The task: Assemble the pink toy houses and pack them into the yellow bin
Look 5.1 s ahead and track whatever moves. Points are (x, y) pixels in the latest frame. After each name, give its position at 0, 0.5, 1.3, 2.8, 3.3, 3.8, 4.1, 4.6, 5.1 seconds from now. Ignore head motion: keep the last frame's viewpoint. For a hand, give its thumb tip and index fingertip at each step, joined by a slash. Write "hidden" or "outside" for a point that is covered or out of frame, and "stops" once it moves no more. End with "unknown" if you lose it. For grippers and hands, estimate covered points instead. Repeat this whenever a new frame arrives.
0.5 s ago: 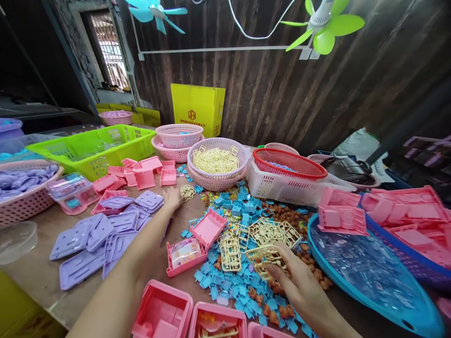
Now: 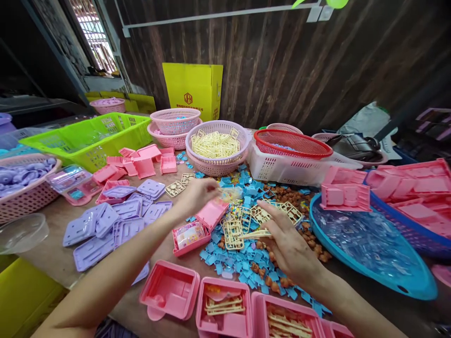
bunch of cream plastic frames: (258, 234) (267, 252) (244, 212) (203, 276) (170, 276) (163, 290) (164, 295) (175, 287) (185, 284)
small cream plastic parts frame: (228, 195) (235, 198) (246, 202) hidden hidden hidden hidden hidden hidden
left hand: (218, 193)/(219, 195) (234, 214)/(237, 209) unknown
right hand: (264, 233)/(256, 233) (283, 255)/(266, 243) (244, 205)/(239, 202) (213, 266)/(199, 269) (181, 274)/(176, 273) (173, 278)/(167, 271) (175, 279)/(166, 267) (184, 299)/(178, 279) (290, 290)/(277, 271)

